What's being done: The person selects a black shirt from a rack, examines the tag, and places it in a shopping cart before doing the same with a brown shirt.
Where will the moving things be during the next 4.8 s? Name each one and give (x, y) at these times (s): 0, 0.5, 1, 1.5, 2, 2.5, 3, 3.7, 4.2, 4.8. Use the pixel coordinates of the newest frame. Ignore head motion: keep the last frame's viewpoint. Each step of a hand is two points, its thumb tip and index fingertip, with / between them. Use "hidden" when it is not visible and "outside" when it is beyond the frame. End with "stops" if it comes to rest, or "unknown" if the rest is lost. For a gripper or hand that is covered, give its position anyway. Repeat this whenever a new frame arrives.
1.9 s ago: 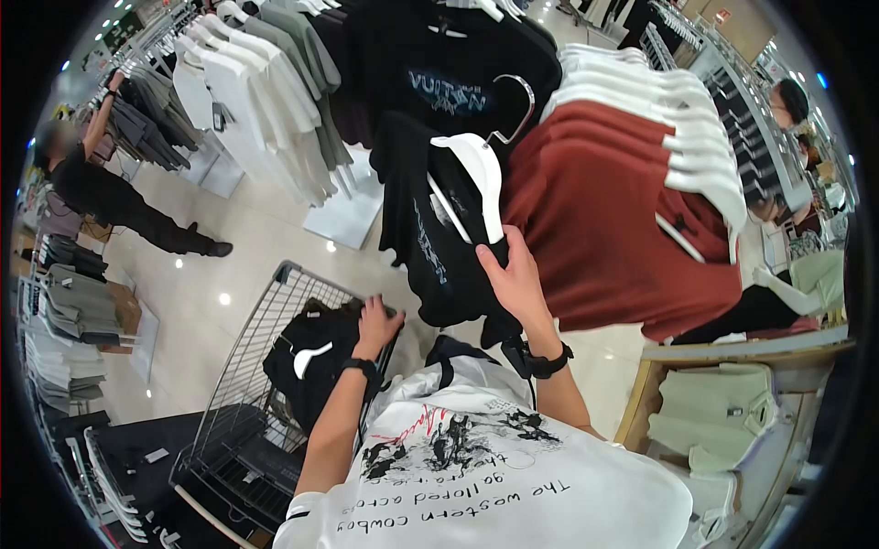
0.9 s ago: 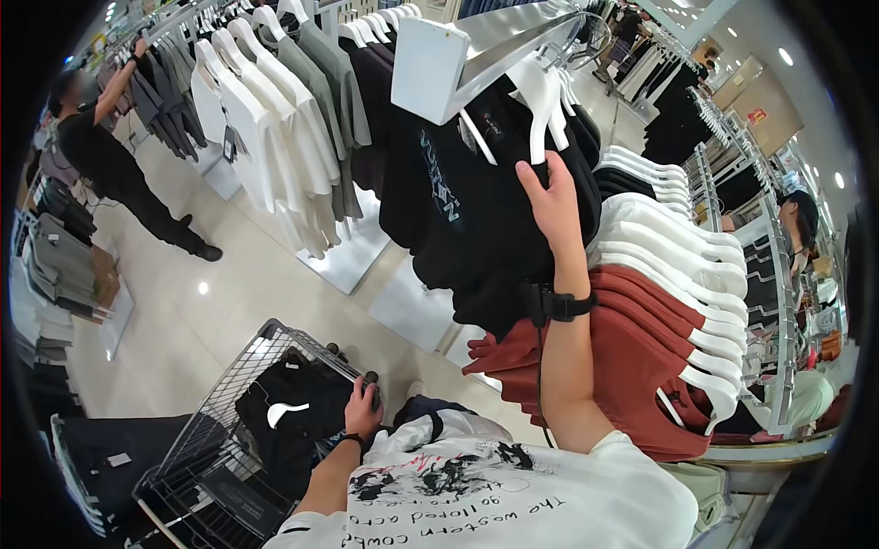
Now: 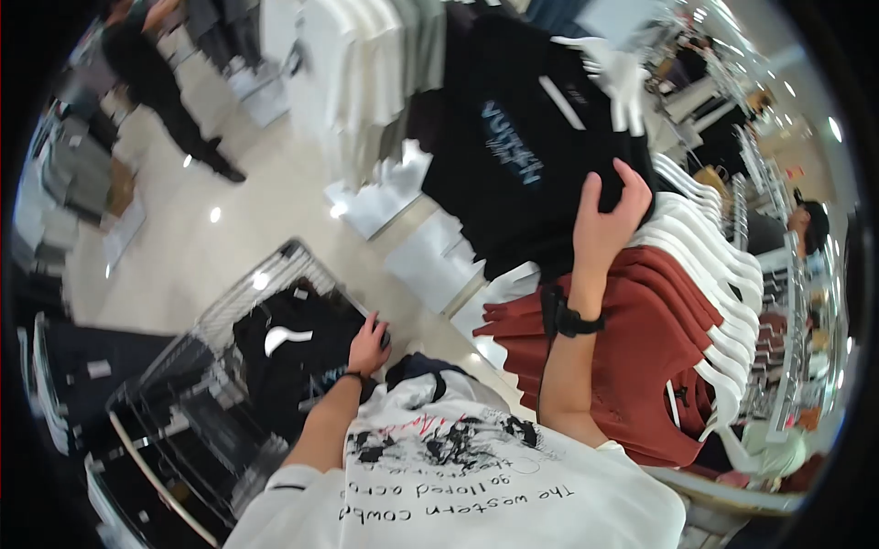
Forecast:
black printed T-shirt on white hanger: (295, 354) (295, 354) (295, 358) (296, 361) (283, 391) (337, 504) outside (550, 542) (522, 516) (530, 497)
metal wire shopping cart: (240, 391) (243, 409) stops
left hand: (387, 346)/(386, 323) (321, 368)/(318, 358) (264, 381)/(250, 372) (271, 385)/(259, 376) (238, 405)/(227, 399) outside outside outside (528, 544)/(530, 523) (509, 539)/(523, 521)
right hand: (595, 176)/(618, 163) (346, 401)/(338, 383) (401, 456)/(406, 442) (408, 484)/(413, 472) (436, 498)/(439, 484) (483, 525)/(485, 511) outside outside/(597, 548) (581, 543)/(589, 534) (580, 531)/(586, 522)

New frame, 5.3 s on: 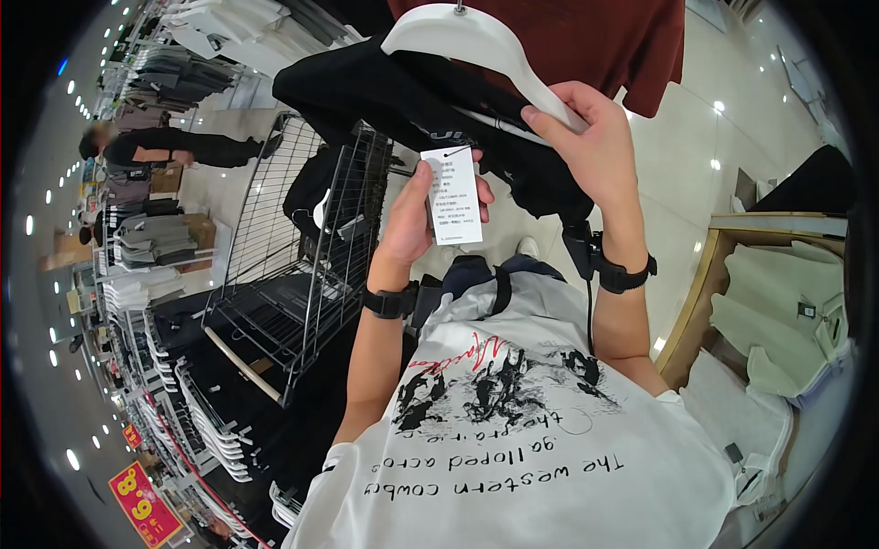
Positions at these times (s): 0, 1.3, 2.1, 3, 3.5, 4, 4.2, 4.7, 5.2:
black printed T-shirt on white hanger: (439, 110) (473, 167) (465, 158) (396, 145) (403, 152) (407, 153) (406, 153) (429, 156) (465, 159)
left hand: (417, 156)/(478, 155) (451, 168)/(488, 156) (426, 156)/(462, 166) (383, 149)/(410, 150) (387, 155)/(410, 157) (393, 160)/(415, 165) (394, 160)/(418, 171) (418, 174)/(441, 187) (444, 168)/(467, 176)
right hand: (527, 114)/(542, 107) (522, 197)/(541, 169) (508, 182)/(521, 164) (415, 178)/(430, 164) (411, 192)/(426, 174) (407, 198)/(429, 179) (406, 196)/(427, 177) (432, 182)/(452, 172) (468, 209)/(490, 188)

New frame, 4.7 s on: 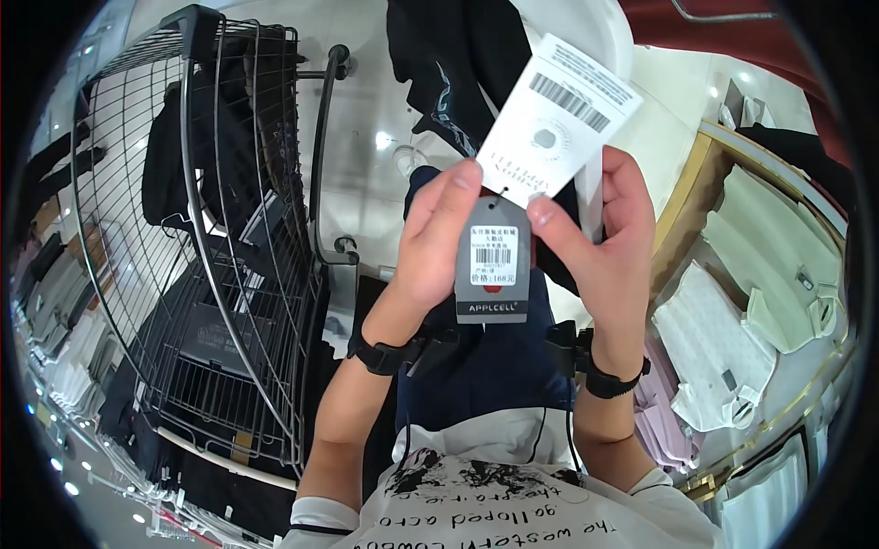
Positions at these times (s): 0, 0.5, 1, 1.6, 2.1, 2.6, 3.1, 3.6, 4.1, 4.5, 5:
black printed T-shirt on white hanger: (481, 89) (543, 109) (622, 92) (646, 112) (612, 121) outside hidden hidden hidden hidden hidden
left hand: (460, 160)/(519, 184) (567, 157)/(604, 171) (740, 459)/(753, 400) (669, 513)/(672, 499) outside unknown
right hand: (530, 205)/(566, 154) (613, 271)/(643, 204) (749, 460)/(781, 347) unknown

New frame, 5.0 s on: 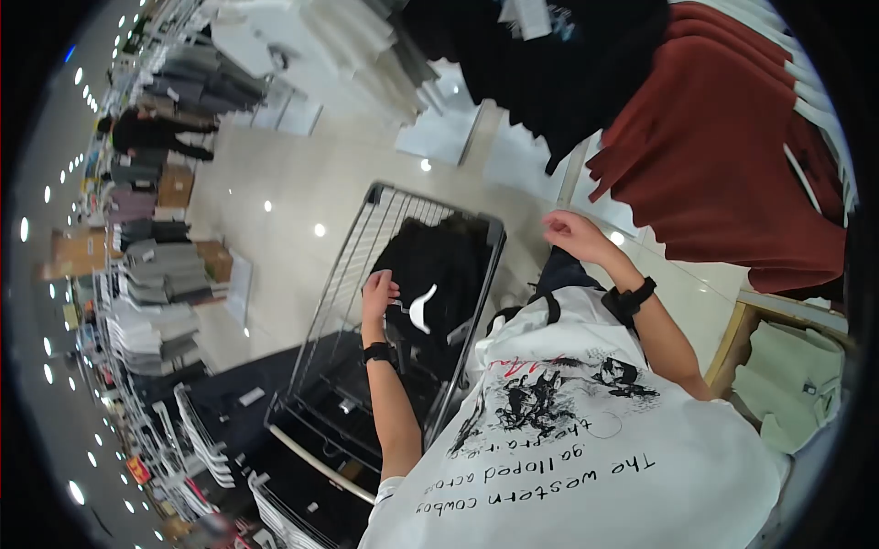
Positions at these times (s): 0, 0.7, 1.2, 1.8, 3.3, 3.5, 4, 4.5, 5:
black printed T-shirt on white hanger: (433, 281) (427, 283) (429, 283) (422, 307) (621, 504) (605, 502) (657, 191) (723, 332) (659, 422)
left hand: (388, 270)/(393, 271) (432, 329)/(428, 330) (438, 322)/(426, 321) (372, 333)/(362, 331) outside unknown
right hand: (545, 236)/(543, 223) (522, 325)/(523, 314) (570, 354)/(571, 346) (647, 369)/(643, 359) (653, 535)/(676, 527) (664, 515)/(690, 507) (700, 467)/(713, 448) (736, 519)/(750, 526) (719, 466)/(727, 456)

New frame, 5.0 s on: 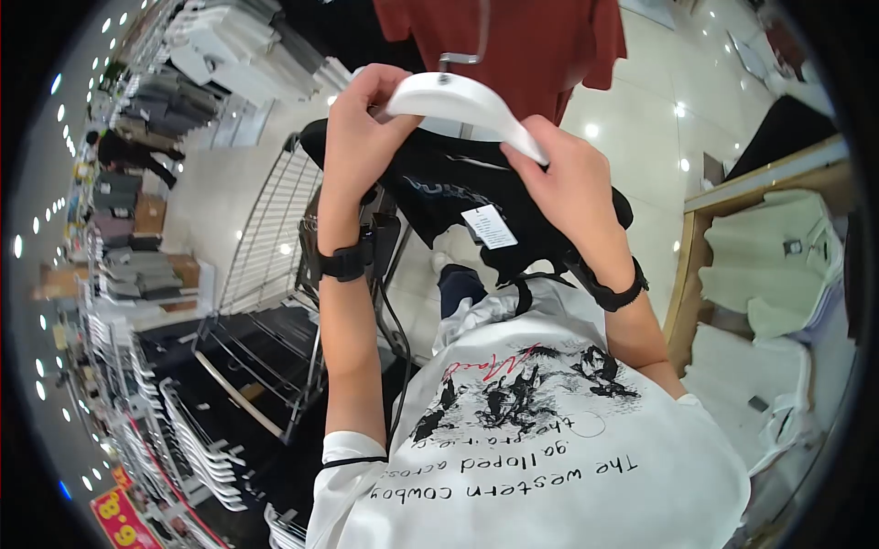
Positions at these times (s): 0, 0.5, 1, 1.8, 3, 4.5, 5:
black printed T-shirt on white hanger: (460, 192) (436, 185) (380, 144) (374, 159) (448, 132) (291, 185) (305, 195)
metal wire shopping cart: (288, 288) (304, 290) (315, 284) (303, 291) stops
left hand: (427, 110)/(409, 85) (349, 243)/(336, 240) (339, 228)/(328, 222) (352, 209)/(326, 197) (381, 158)/(440, 111) (272, 173)/(288, 161) (297, 190)/(302, 191)
right hand: (509, 151)/(522, 139) (470, 139)/(494, 139) (406, 110)/(427, 107) (403, 111)/(418, 112) (538, 92)/(548, 87) (331, 158)/(343, 148) (331, 168)/(340, 159)

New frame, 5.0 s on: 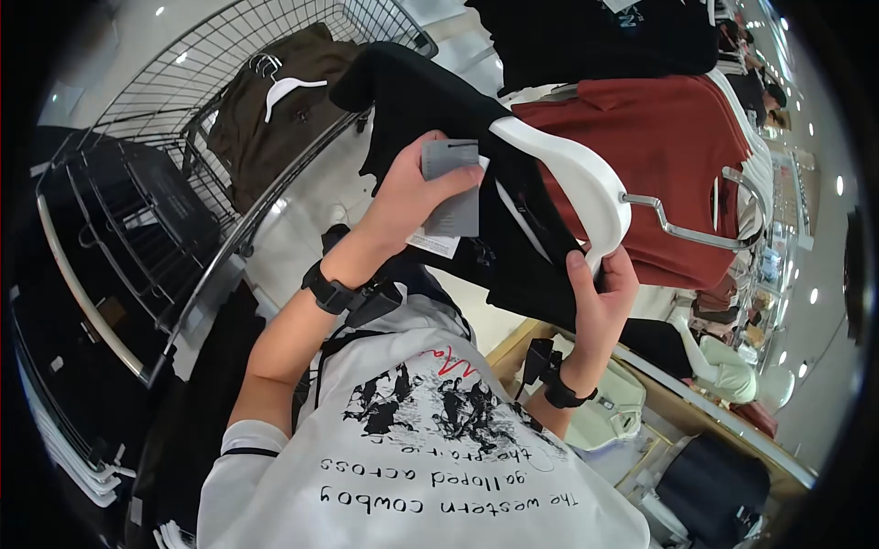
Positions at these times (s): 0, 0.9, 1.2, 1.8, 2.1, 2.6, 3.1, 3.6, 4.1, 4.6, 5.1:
black printed T-shirt on white hanger: (474, 185) (613, 270) (631, 236) (660, 255) (658, 254) (620, 300) (628, 300) (585, 373) (546, 328) (571, 262) (576, 234)
left hand: (479, 172)/(465, 164) (481, 227)/(454, 174) (481, 276)/(458, 217) (415, 204)/(418, 189) (393, 189)/(378, 176) (292, 173)/(298, 149) (289, 282)/(295, 260) (339, 331)/(345, 329) (329, 300)/(333, 300) (363, 263)/(359, 262) (571, 248)/(566, 213)
right hand: (571, 251)/(581, 251) (676, 347)/(682, 332) (718, 355)/(723, 331) (734, 349)/(736, 327) (733, 359)/(734, 335) (729, 346)/(729, 329) (738, 347)/(742, 329) (730, 350)/(713, 342) (688, 296)/(677, 293) (671, 266)/(670, 261) (601, 258)/(600, 254)

